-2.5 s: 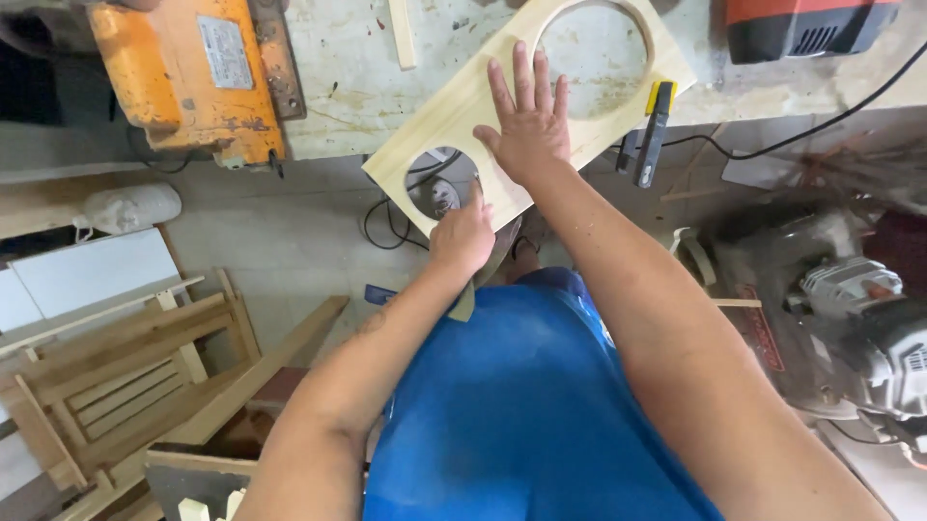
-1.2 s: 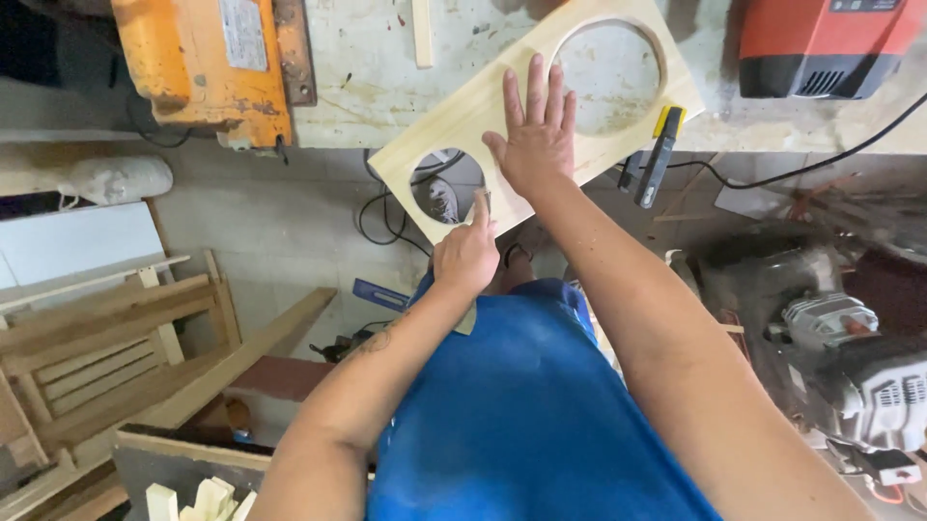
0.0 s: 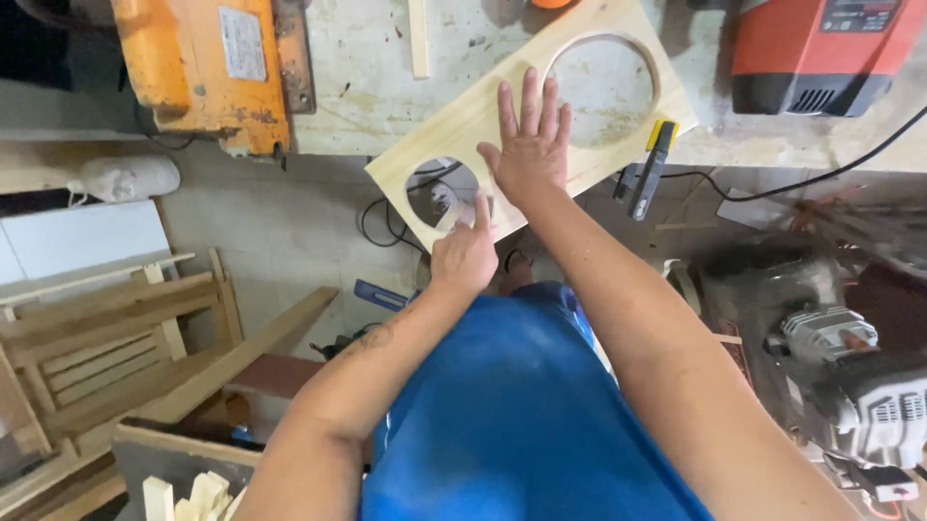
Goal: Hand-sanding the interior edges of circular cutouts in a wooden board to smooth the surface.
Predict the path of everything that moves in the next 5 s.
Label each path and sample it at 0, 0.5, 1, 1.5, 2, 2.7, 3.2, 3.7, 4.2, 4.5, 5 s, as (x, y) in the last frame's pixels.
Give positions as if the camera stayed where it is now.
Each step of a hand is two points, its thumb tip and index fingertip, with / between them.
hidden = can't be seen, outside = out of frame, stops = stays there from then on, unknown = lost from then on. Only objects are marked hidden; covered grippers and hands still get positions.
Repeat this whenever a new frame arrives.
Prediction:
strip of sandpaper: (488, 211) (484, 222) (482, 202) (462, 244) (485, 274) (476, 290) (480, 302) (295, 213) (378, 302) (367, 290) (309, 256)
left hand: (487, 240)/(480, 197) (488, 238)/(477, 196) (490, 221)/(473, 186) (446, 259)/(459, 220) (469, 184)/(452, 158) (478, 193)/(460, 165) (485, 212)/(472, 188) (368, 267)/(369, 261) (387, 304)/(386, 281) (376, 298)/(379, 275) (306, 268)/(317, 237)
right hand: (480, 143)/(504, 84) (481, 143)/(504, 82) (481, 143)/(504, 83) (480, 144)/(504, 83) (481, 144)/(505, 84) (482, 144)/(504, 84) (480, 143)/(503, 84) (480, 143)/(505, 82) (457, 258)/(465, 199) (354, 304)/(356, 249) (419, 243)/(426, 233)

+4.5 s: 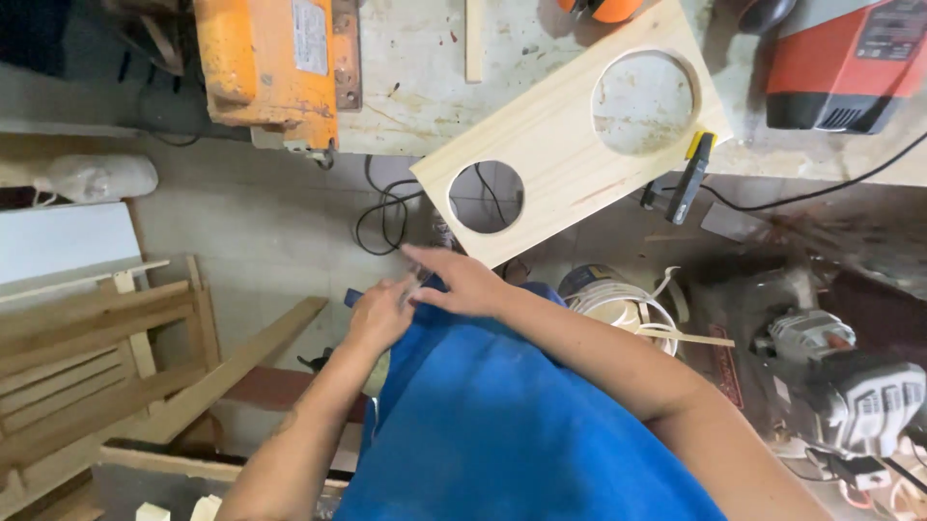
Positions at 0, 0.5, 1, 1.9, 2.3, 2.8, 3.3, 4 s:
strip of sandpaper: (407, 289) (352, 254) (360, 253) (410, 215) (445, 194) (451, 182) (364, 157) (351, 190)
left hand: (418, 298)/(418, 275) (350, 266)/(359, 235) (360, 269)/(369, 235) (412, 234)/(400, 213) (449, 201)/(435, 185) (459, 186)/(428, 180) (470, 180)/(435, 175) (466, 182)/(439, 184)
right hand: (409, 301)/(407, 247) (455, 244)/(464, 234) (464, 234)/(465, 236) (476, 272)/(484, 262) (512, 187)/(538, 156) (517, 153)/(568, 111) stops

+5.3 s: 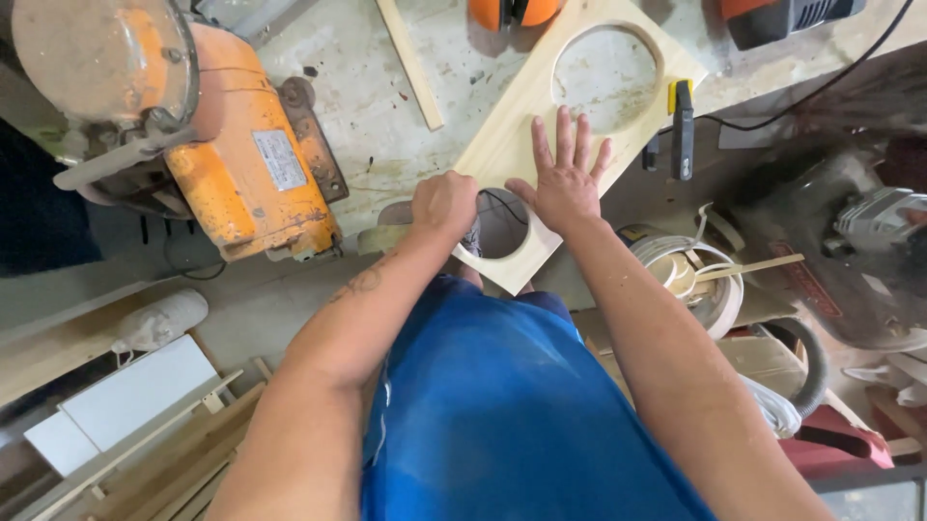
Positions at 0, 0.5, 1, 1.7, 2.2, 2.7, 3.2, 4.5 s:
strip of sandpaper: (382, 234) (377, 217) (384, 201) (384, 220) (380, 236) (389, 219) (459, 230) (388, 225)
left hand: (477, 195)/(460, 204) (471, 202)/(453, 209) (484, 190)/(466, 194) (487, 188)/(469, 196) (472, 205)/(451, 212) (476, 197)/(458, 205) (463, 225)/(443, 241) (481, 189)/(464, 205)

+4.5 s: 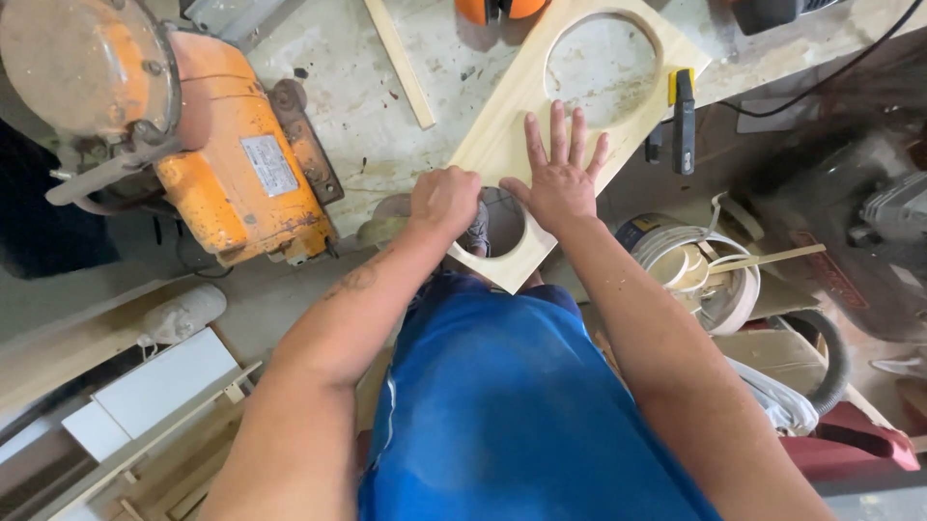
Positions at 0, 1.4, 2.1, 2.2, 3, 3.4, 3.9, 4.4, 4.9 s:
strip of sandpaper: (382, 229) (367, 250) (387, 277) (381, 273) (389, 267) (420, 262) (468, 240) (406, 268) (394, 263)
left hand: (475, 191)/(459, 207) (463, 216)/(444, 225) (380, 268)/(376, 281) (374, 269)/(370, 268) (390, 284)/(393, 253) (434, 295)/(433, 267) (472, 147)/(468, 122) (546, 147)/(557, 101) (545, 147)/(557, 104)
right hand: (500, 180)/(528, 118) (498, 183)/(528, 121) (421, 320)/(418, 281) (439, 323)/(439, 306) (461, 283)/(466, 255) (422, 289)/(443, 243) (470, 261)/(476, 239) (408, 247)/(459, 217) (426, 225)/(460, 197)

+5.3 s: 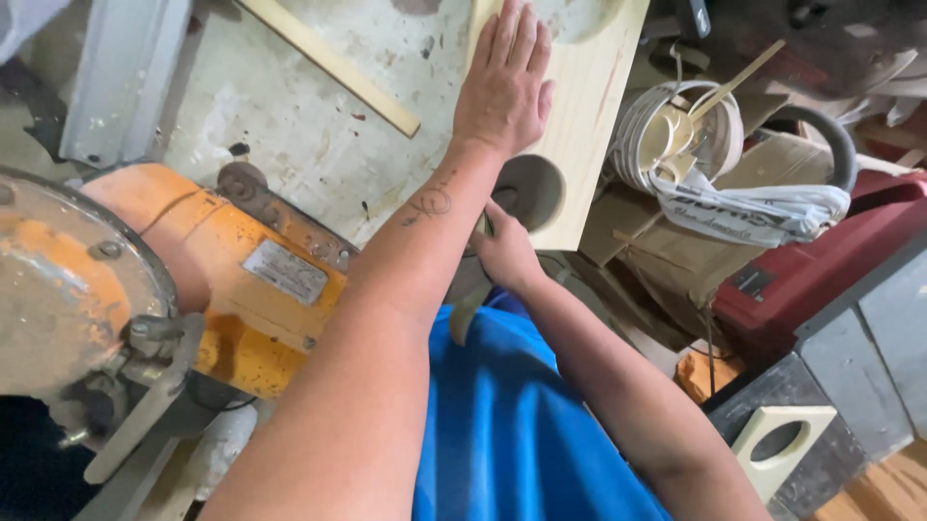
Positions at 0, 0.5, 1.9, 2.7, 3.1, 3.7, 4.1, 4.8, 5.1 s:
strip of sandpaper: (468, 289) (473, 275) (500, 297) (502, 298) (480, 284) (478, 266) (472, 287) (468, 263) (464, 269)
right hand: (476, 232)/(469, 193) (476, 231)/(465, 220) (489, 255)/(467, 211) (487, 249)/(476, 235) (485, 240)/(473, 232) (470, 230)/(453, 215) (465, 240)/(458, 222) (476, 229)/(459, 218) (469, 226)/(459, 212)

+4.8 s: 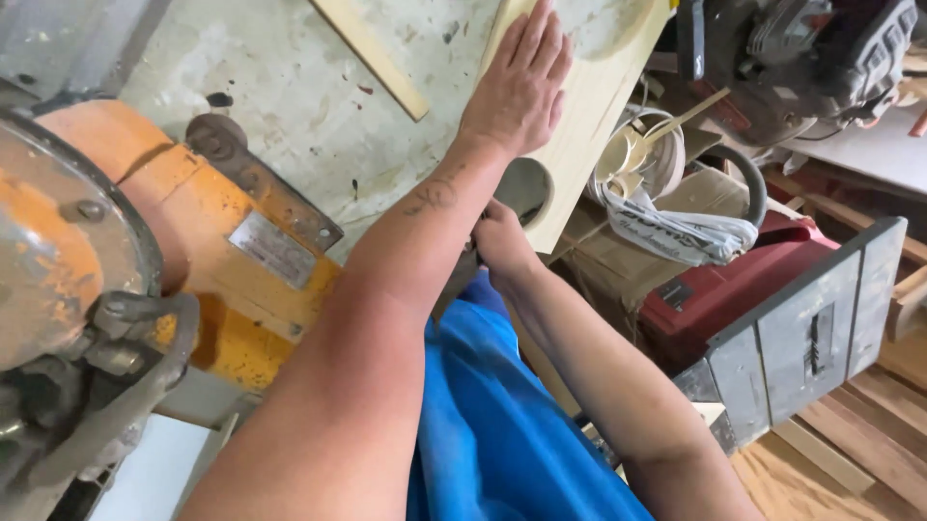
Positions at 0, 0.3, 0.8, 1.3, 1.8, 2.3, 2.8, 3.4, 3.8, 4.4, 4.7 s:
strip of sandpaper: (462, 272) (459, 277) (467, 301) (482, 313) (483, 322) (460, 285) (453, 296) (476, 323) (502, 324) (489, 322) (493, 323)
right hand: (473, 239)/(458, 226) (469, 236)/(460, 220) (476, 255)/(460, 223) (484, 264)/(469, 209) (486, 263)/(469, 215) (476, 249)/(462, 229) (473, 250)/(461, 214) (480, 254)/(474, 210) (502, 272)/(486, 222) (497, 273)/(483, 253) (501, 262)/(504, 222)

